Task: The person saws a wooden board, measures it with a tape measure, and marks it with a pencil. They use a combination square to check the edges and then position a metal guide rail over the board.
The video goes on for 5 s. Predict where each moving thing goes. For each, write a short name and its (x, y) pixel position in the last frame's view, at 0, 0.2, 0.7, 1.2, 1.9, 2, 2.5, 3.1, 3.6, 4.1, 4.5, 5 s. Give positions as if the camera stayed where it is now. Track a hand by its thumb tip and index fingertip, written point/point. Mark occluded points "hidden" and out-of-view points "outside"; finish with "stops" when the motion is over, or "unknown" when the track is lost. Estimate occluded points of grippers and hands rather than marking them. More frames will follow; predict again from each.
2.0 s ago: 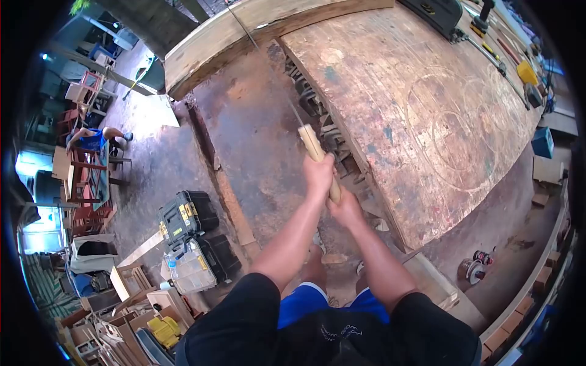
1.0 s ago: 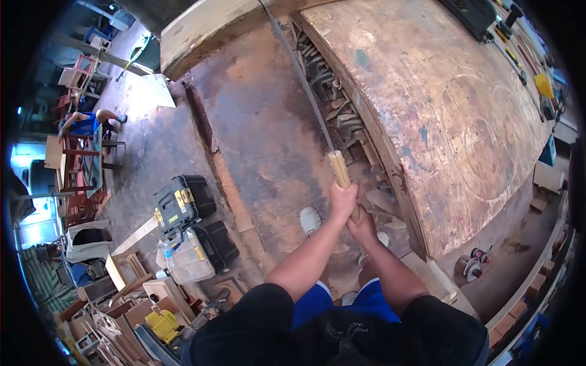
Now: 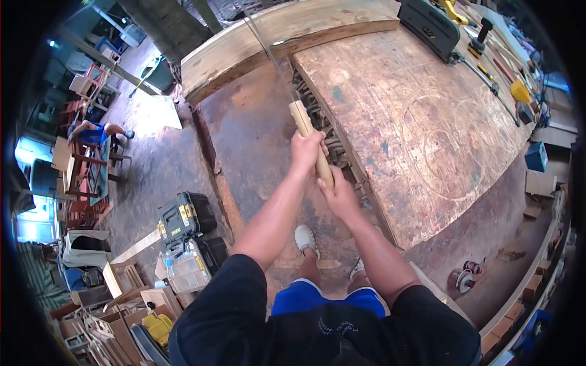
hand saw with long wooden handle: (293, 96) (289, 88) (268, 56) (327, 193) (287, 180) (281, 167) (385, 114) (440, 136) (436, 115) (430, 108) stops
left hand: (322, 133)/(318, 134) (318, 121)/(316, 124) (298, 84)/(297, 87) (348, 227)/(346, 226) (334, 218)/(334, 221) (328, 207)/(328, 210) (236, 218)/(231, 210) (198, 186)/(196, 187) (186, 153)/(186, 153) (160, 148)/(162, 150) (154, 129)/(156, 132) (169, 59)/(172, 61)
right hand: (319, 179)/(327, 165) (323, 177)/(329, 162) (297, 126)/(309, 127) (349, 264)/(354, 257) (348, 258)/(354, 244) (336, 246)/(341, 229) (402, 231)/(415, 218) (447, 230)/(458, 226) (439, 172)/(455, 170) (259, 22)/(277, 12) outside outside

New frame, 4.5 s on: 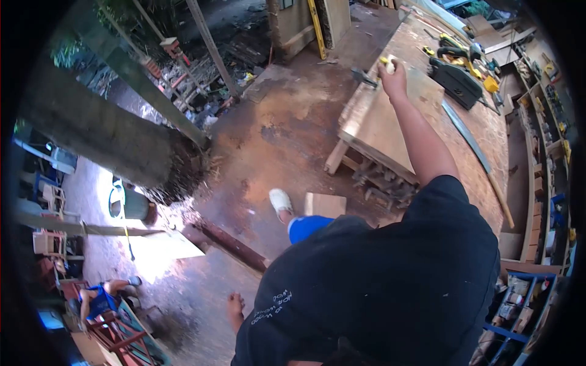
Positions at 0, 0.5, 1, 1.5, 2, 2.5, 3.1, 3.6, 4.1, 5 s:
bar clamp with yellow handle: (371, 77) (366, 74) (367, 80) (371, 73) (377, 60) (368, 49) (395, 24) (408, 13) (417, 27) (416, 26)
yellow tape measure: (428, 51) (428, 51) (428, 51) (428, 51) (428, 51) (428, 51) (428, 51) (428, 51) (428, 51) (405, 45)
left hand: (238, 295)/(237, 295) (181, 200)/(183, 201) (232, 69)/(234, 71) (344, 31)/(364, 30) (373, 40)/(370, 49) (358, 24)/(360, 38) outside (395, 13)/(399, 14) (396, 23)/(401, 26) (411, 30)/(414, 32)
right hand: (382, 63)/(392, 61) (384, 52)/(382, 61) (394, 56)/(389, 60) (394, 52)/(387, 56) (389, 50)/(384, 55) (382, 48)/(378, 56) (384, 24)/(385, 34) (394, 32)/(396, 36) (418, 37)/(427, 41) (403, 40)/(412, 43)

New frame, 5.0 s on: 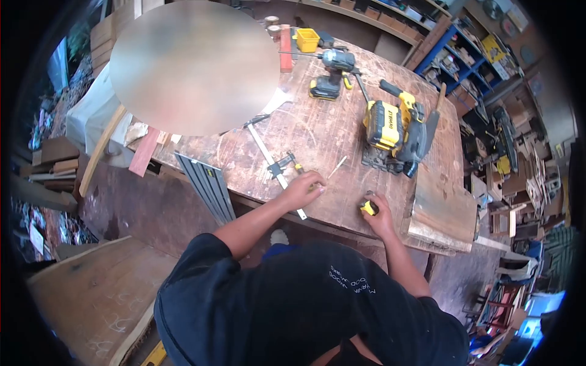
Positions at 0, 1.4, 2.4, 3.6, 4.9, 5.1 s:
yellow tape measure: (369, 208) (448, 301) (455, 302) (456, 301) (479, 241) (485, 246)
left hand: (323, 191)/(323, 184) (479, 195)/(474, 191) (475, 198)/(472, 194) (476, 197)/(474, 195) (403, 210)/(395, 211) (405, 214)/(398, 213)
right hand: (363, 213)/(367, 197) (450, 302)/(451, 296) (452, 303)/(458, 297) (453, 303)/(458, 298) (481, 249)/(480, 238) (485, 253)/(482, 242)

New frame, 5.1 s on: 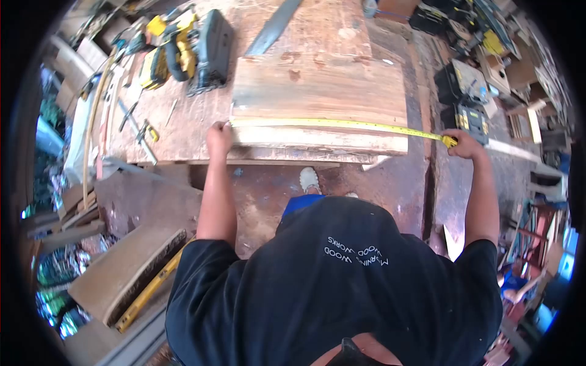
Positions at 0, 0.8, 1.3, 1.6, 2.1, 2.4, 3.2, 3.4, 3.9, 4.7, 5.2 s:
thick live-edge wooden board: (319, 101) (319, 101) (319, 101) (319, 101) (319, 101) (319, 101) (312, 99) (320, 102) (331, 106) (344, 99) (345, 89)
yellow tape measure: (449, 141) (431, 155) (428, 153) (432, 153) (401, 141) (350, 125) (179, 141) stops
left hand: (226, 124)/(224, 126) (221, 135)/(219, 139) (256, 138)/(224, 136) (257, 138)/(227, 137) (235, 150)/(229, 146) (219, 175)/(215, 169) (207, 127)/(194, 113) (237, 122)/(236, 112) (288, 173)/(280, 160) (306, 160)/(287, 145) (322, 164)/(311, 154)
right hand: (451, 153)/(442, 134) (449, 168)/(439, 149) (453, 166)/(440, 146) (453, 165)/(441, 147) (418, 155)/(405, 122) (359, 146)/(346, 106) (372, 133)/(393, 115) (393, 149)/(409, 145) (414, 108)/(420, 103) (387, 111)/(403, 90) (395, 112)/(399, 98)

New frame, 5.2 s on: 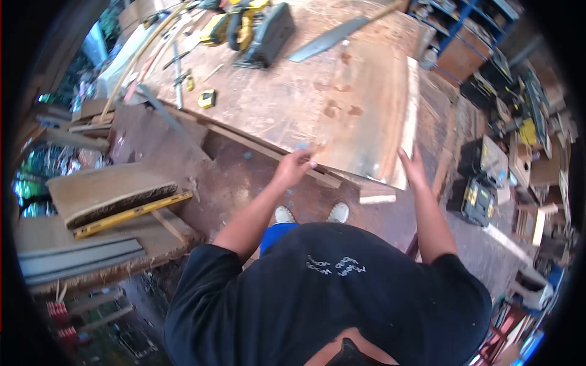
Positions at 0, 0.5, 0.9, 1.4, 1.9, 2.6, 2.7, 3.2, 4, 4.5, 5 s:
square with steel blade and dark handle: (175, 55) (175, 55) (175, 55) (175, 55) (175, 55) (175, 55) (175, 55) (177, 56) (200, 90) (298, 143) (301, 140)
wooden pencil: (212, 72) (212, 72) (212, 72) (212, 72) (212, 72) (212, 72) (212, 72) (212, 72) (242, 80) (294, 188) (291, 184)
left hand: (315, 165)/(310, 154) (284, 164)/(288, 153) (253, 158)/(263, 153) (255, 170)/(263, 162) (223, 173)/(225, 162) (178, 77)/(176, 72) (176, 71)/(173, 67) (172, 65)/(171, 64) (183, 122)/(187, 112) (265, 171)/(273, 162) (270, 169)/(278, 159)
right hand: (401, 149)/(410, 140) (380, 172)/(391, 162) (375, 193)/(386, 191) (356, 217)/(358, 219) (323, 215)/(325, 207) (238, 140)/(251, 123) (238, 141)/(253, 123) (223, 101)/(228, 98) (236, 88)/(237, 87) (287, 170)/(286, 179) (287, 168)/(287, 172)

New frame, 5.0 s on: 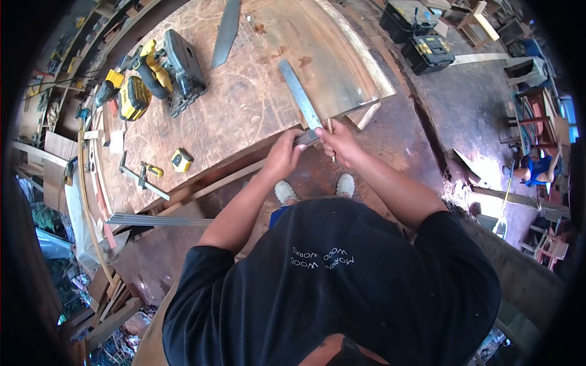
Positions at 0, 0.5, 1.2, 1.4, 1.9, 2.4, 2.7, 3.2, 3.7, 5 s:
wooden pencil: (331, 139) (327, 136) (336, 128) (337, 127) (336, 126) (338, 125) (339, 124) stops
left hand: (303, 146)/(300, 133) (318, 128)/(330, 127) (309, 130)/(317, 137) (309, 130)/(316, 137) (315, 133)/(300, 127) (315, 133)/(300, 126) (316, 133)/(301, 126) (314, 133)/(303, 127) (315, 132)/(302, 128) (317, 138)/(302, 126)
right hand: (318, 129)/(319, 133) (331, 135)/(322, 122) (339, 129)/(328, 117) (340, 127)/(329, 118) (340, 128)/(329, 117) (340, 128)/(331, 117) (340, 128)/(333, 118) (341, 128)/(334, 116) (343, 126)/(339, 114) (337, 130)/(338, 116)

